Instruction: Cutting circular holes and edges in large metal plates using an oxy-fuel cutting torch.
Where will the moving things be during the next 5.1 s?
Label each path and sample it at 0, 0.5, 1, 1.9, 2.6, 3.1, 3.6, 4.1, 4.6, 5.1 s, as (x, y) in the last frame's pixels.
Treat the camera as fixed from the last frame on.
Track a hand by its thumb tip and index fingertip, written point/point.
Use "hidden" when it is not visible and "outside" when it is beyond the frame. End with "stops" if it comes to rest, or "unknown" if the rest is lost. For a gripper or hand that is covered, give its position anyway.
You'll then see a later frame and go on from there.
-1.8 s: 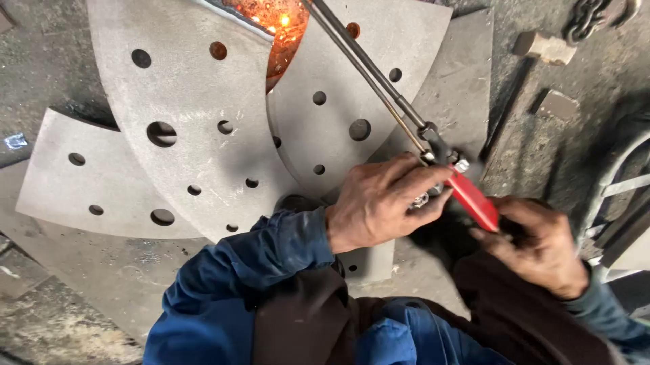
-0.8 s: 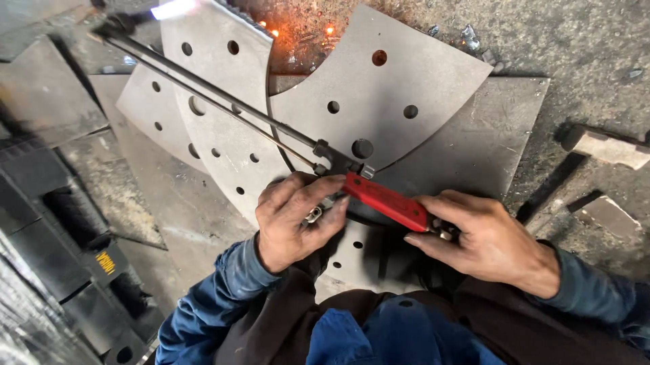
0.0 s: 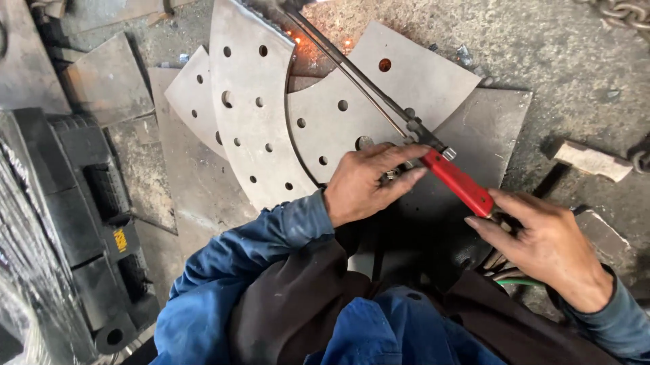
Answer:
red-handled cutting torch: (418, 136) (422, 143) (430, 142) stops
left hand: (420, 177)/(424, 149) (415, 176)/(423, 146) (421, 175)/(417, 156) stops

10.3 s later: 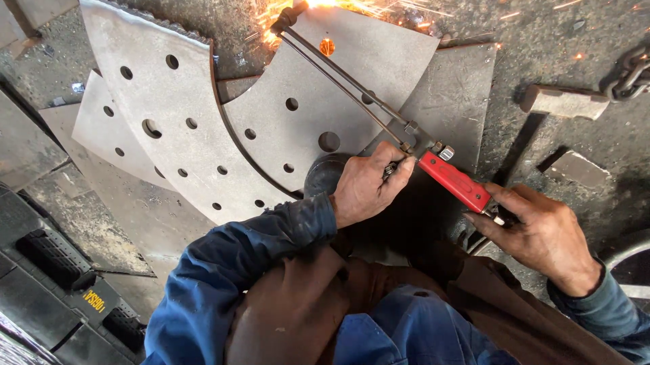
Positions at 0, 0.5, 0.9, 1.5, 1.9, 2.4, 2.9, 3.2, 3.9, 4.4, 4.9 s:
right hand: (472, 222)/(485, 185) (474, 222)/(485, 186) (474, 223)/(485, 186) (474, 225)/(484, 187) (475, 225)/(486, 188) (474, 226)/(485, 189) (475, 226)/(483, 191) (474, 228)/(483, 193) (476, 231)/(484, 195) stops

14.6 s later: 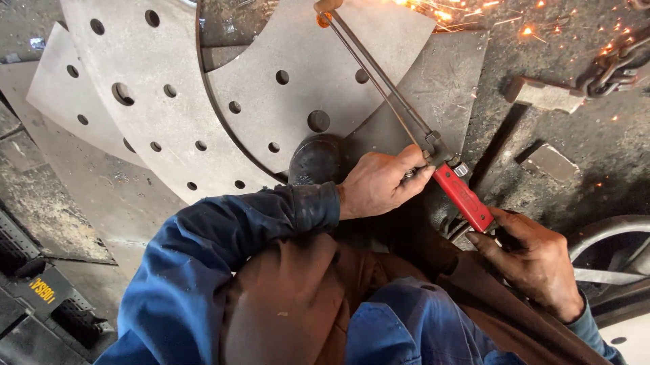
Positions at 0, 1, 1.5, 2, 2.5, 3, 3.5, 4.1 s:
red-handled cutting torch: (433, 147) (500, 173) (543, 184) (609, 202) outside (521, 276) (423, 262) (362, 163)
green and red gas hoses: (456, 229) (456, 229) (549, 118) (520, 182) (584, 234) (583, 212) (606, 244) (456, 311)
left hand: (430, 177)/(421, 165) (408, 198)/(415, 185) unknown
right hand: (476, 240)/(485, 208) (558, 302)/(571, 259) outside outside outside (608, 337)/(637, 269) (534, 327)/(563, 260) (457, 275)/(482, 233)

